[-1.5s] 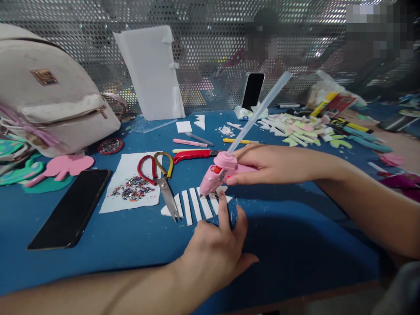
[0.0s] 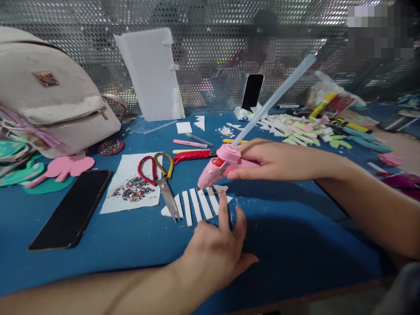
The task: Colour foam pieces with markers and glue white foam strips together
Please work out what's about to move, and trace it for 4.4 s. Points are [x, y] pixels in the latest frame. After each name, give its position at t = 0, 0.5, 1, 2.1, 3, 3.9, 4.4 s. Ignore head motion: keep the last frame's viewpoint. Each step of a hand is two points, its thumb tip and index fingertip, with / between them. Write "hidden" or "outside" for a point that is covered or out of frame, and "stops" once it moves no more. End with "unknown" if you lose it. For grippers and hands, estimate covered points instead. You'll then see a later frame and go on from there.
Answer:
pink hot glue gun: [222, 163] [227, 154] [266, 150] [269, 148] [268, 151] [353, 104] [381, 89]
scissors with red and yellow handles: [161, 181] [161, 181] [161, 181] [162, 183] [159, 178] [237, 140] [284, 141]
left hand: [254, 259]/[238, 209] [253, 259]/[241, 210] [240, 276]/[249, 257] [162, 177]/[165, 170] [149, 165]/[161, 168] [223, 140]/[228, 132] [271, 142]/[275, 134]
right hand: [226, 176]/[220, 172] [232, 170]/[228, 171] [266, 158]/[268, 174] [271, 153]/[261, 170] [267, 154]/[262, 171] [375, 104]/[325, 128] [408, 92]/[344, 118]

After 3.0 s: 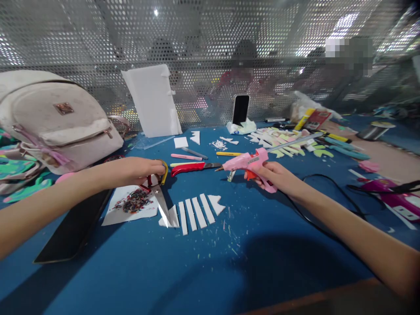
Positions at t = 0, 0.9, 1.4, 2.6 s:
pink hot glue gun: [251, 163] [304, 127] [320, 117] [243, 164]
scissors with red and yellow handles: [157, 190] [226, 153] [270, 153] hidden
left hand: [148, 178]/[159, 180] [214, 154]/[218, 147] [258, 154]/[262, 147] [216, 280]/[220, 255]
right hand: [249, 166]/[249, 181] [316, 128]/[290, 144] [334, 120]/[302, 137] [245, 168]/[244, 183]

